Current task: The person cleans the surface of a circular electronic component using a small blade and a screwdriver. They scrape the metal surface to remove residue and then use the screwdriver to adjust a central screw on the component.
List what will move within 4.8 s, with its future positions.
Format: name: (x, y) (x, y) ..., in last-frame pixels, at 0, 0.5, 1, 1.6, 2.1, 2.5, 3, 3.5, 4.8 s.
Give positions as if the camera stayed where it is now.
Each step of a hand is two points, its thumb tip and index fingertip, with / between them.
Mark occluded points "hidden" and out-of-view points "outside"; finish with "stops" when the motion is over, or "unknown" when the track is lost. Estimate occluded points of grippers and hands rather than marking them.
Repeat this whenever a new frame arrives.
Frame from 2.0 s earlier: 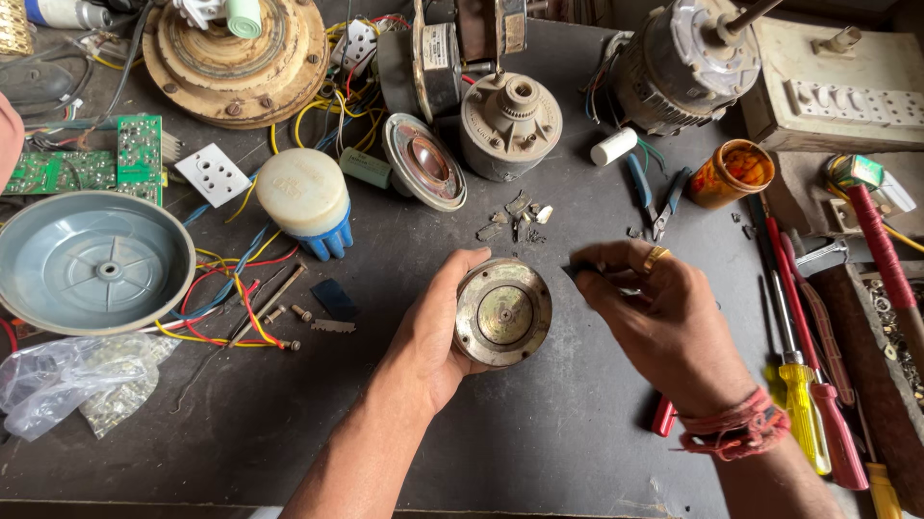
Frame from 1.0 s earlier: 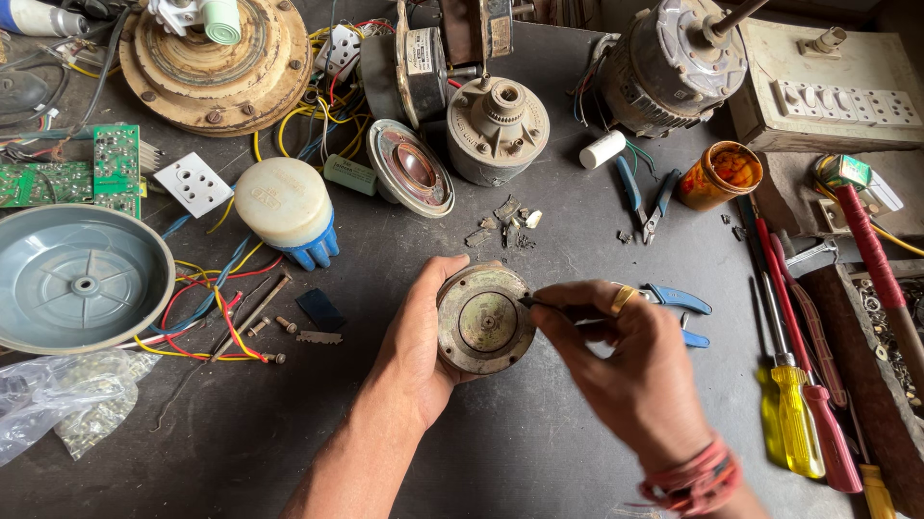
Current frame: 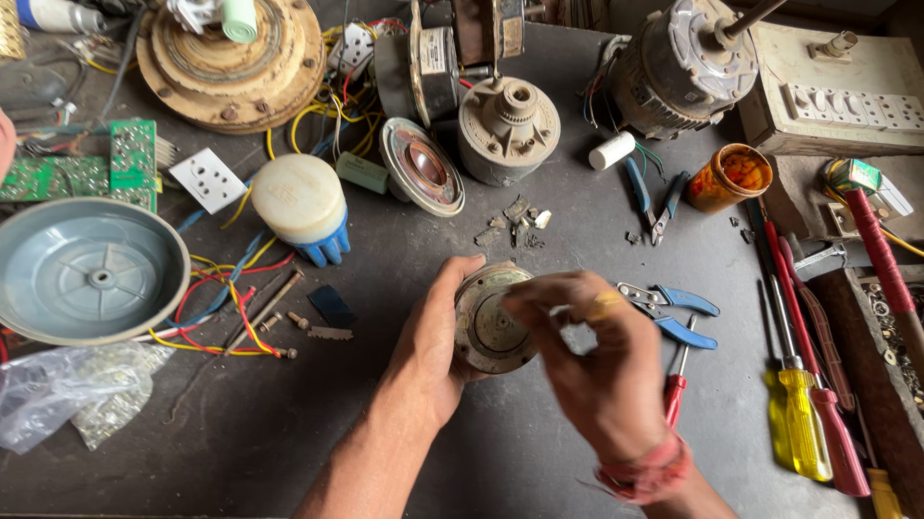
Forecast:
small dark scraping blade: (532, 296) (527, 294) hidden hidden hidden hidden hidden (536, 278) (568, 299)
right hand: (513, 314)/(512, 299) (535, 314)/(532, 293) (523, 312)/(521, 283) (528, 314)/(522, 293) (530, 312)/(525, 287) (529, 319)/(524, 291) (526, 306)/(513, 282) (551, 291)/(541, 269) (579, 305)/(569, 288)

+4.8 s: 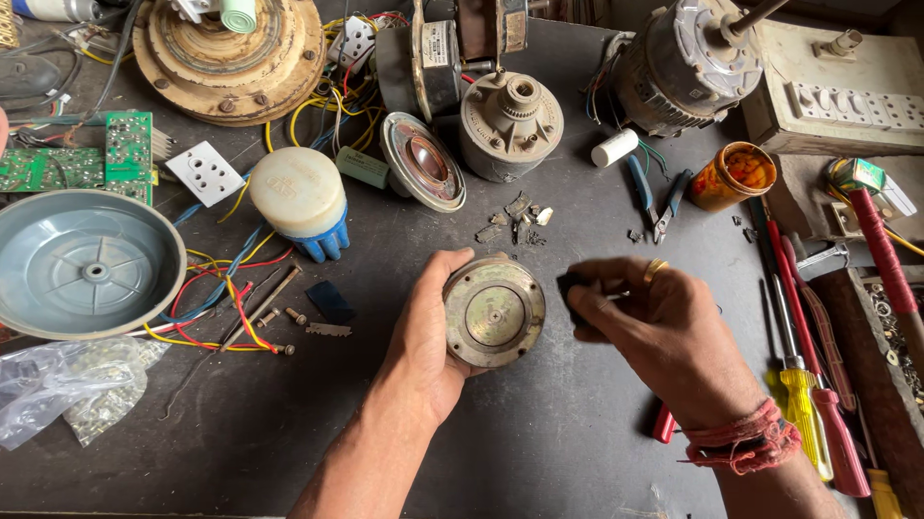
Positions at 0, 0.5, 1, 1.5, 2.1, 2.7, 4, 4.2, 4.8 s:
round metal speaker driver magnet: (494, 313) (476, 295) (478, 297) (478, 296) (481, 299) (480, 298) (482, 298) (490, 299) (476, 280)
small dark scraping blade: (572, 296) (546, 300) (542, 287) (517, 287) (512, 282) hidden (580, 272) (552, 266) (516, 307)
left hand: (458, 255)/(502, 263) (419, 249)/(483, 248) (423, 252)/(482, 238) (426, 251)/(483, 242) (430, 251)/(486, 243) (431, 251)/(486, 243) (430, 249)/(485, 239) (433, 258)/(497, 255) (419, 218)/(485, 219)
right hand: (583, 301)/(573, 285) (557, 293)/(553, 291) (544, 298)/(545, 287) (520, 310)/(525, 288) (515, 298)/(516, 280) (514, 293)/(514, 273) (583, 285)/(583, 269) (549, 286)/(550, 274) (519, 316)/(523, 318)

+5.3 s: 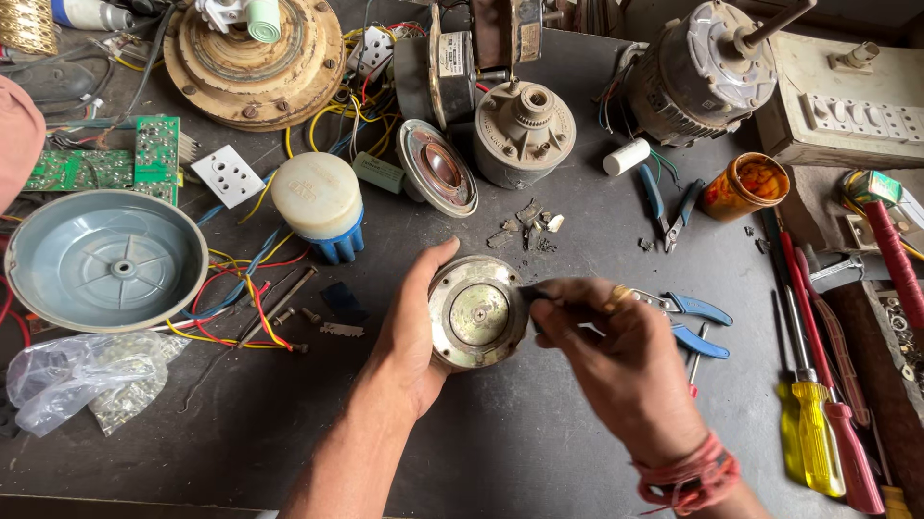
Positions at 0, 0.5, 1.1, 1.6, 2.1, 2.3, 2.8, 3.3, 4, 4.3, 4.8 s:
left hand: (444, 242)/(494, 267) (450, 250)/(492, 271) (464, 255)/(503, 284) (465, 258)/(505, 284) (460, 247)/(497, 275) (457, 250)/(501, 281) (466, 252)/(508, 282) (471, 257)/(508, 291) (470, 255)/(505, 287) (477, 260)/(503, 290) (470, 253)/(510, 289)
right hand: (542, 321)/(533, 303) (520, 329)/(524, 310) (519, 319)/(514, 291) (528, 327)/(507, 299) (553, 308)/(547, 279) (523, 310)/(518, 285) (519, 317)/(507, 291) (550, 310)/(521, 288) (523, 320)/(508, 291) (509, 330)/(487, 311) (536, 318)/(516, 291)

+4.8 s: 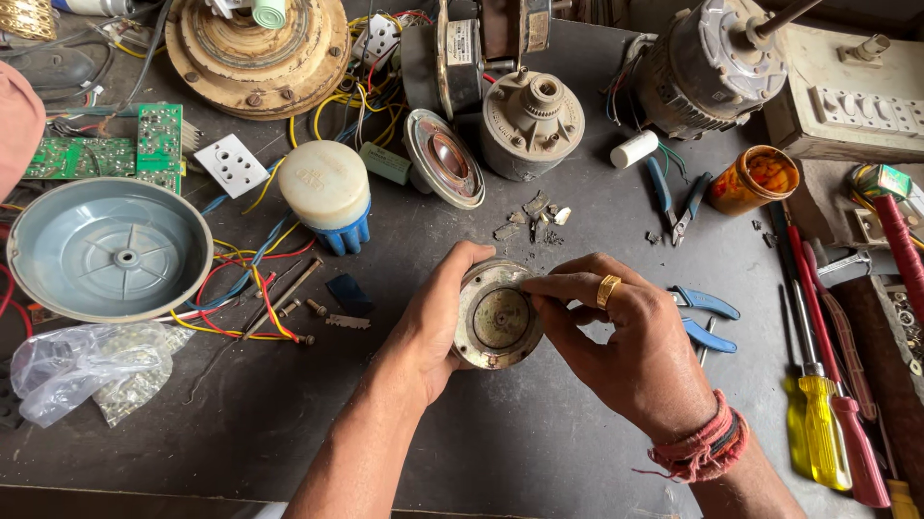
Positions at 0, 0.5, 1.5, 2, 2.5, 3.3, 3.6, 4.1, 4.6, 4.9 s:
right hand: (546, 311)/(527, 284) (530, 307)/(507, 288) (525, 315)/(502, 289) (564, 313)/(536, 289) (524, 313)/(503, 292) (521, 319)/(488, 304) (564, 311)/(547, 290) (542, 318)/(533, 289) (530, 312)/(514, 290) (522, 317)/(501, 295)

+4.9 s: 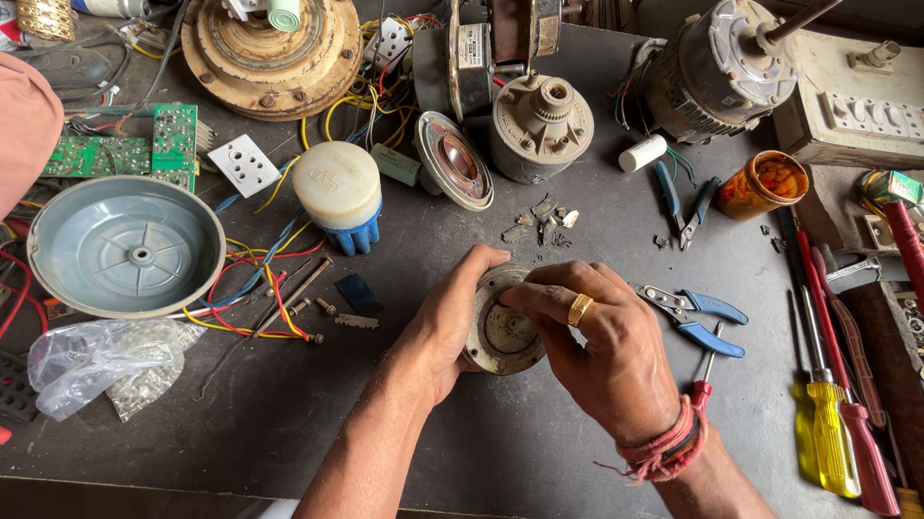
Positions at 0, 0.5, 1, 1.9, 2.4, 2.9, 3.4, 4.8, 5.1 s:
round metal speaker driver magnet: (507, 320) (513, 316) (509, 318) (512, 322) (508, 313) (495, 302) (477, 274) (499, 297) (504, 298)
small dark scraping blade: hidden (557, 279) hidden hidden (581, 327) (556, 317) (557, 299) (541, 302) (547, 292)
left hand: (495, 253)/(516, 280) (491, 251)/(524, 288) (491, 252)/(518, 285) (497, 251)/(508, 282) (488, 249)/(521, 288) (459, 242)/(512, 262) (395, 224)/(490, 211) (443, 247)/(525, 249) (451, 245)/(533, 254)
right hand: (530, 314)/(510, 292) (576, 302)/(564, 280) (550, 313)/(538, 288) (546, 329)/(544, 307) (606, 321)/(600, 322) (560, 305)/(559, 304) (582, 285)/(572, 285) (545, 311)/(544, 302) (548, 300)/(548, 295)

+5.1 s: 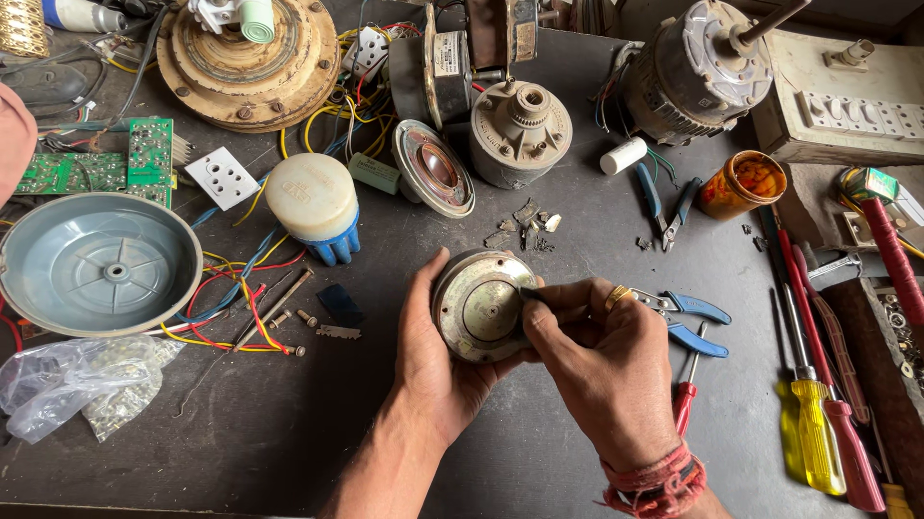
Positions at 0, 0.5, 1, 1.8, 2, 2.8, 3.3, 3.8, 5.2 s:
round metal speaker driver magnet: (487, 306) (489, 306) (493, 308) (502, 315) (502, 314) (506, 319) (510, 325) (507, 318) (500, 315)
small dark scraping blade: (528, 298) (525, 316) (540, 304) (564, 285) (539, 285) hidden hidden (580, 289) hidden
left hand: (432, 254)/(515, 261) (433, 261)/(518, 269) (445, 256)/(519, 274) (465, 253)/(533, 290) (464, 252)/(535, 285) (470, 256)/(535, 287) (479, 257)/(544, 296) (470, 251)/(539, 289) (463, 255)/(527, 279)
right hand: (529, 307)/(530, 301) (529, 316)/(533, 314) (526, 307)/(531, 286) (587, 297)/(568, 274) (555, 306)/(547, 281) (540, 309)/(521, 284) (551, 322)/(531, 298) (600, 309)/(589, 289) (531, 317)/(518, 286)

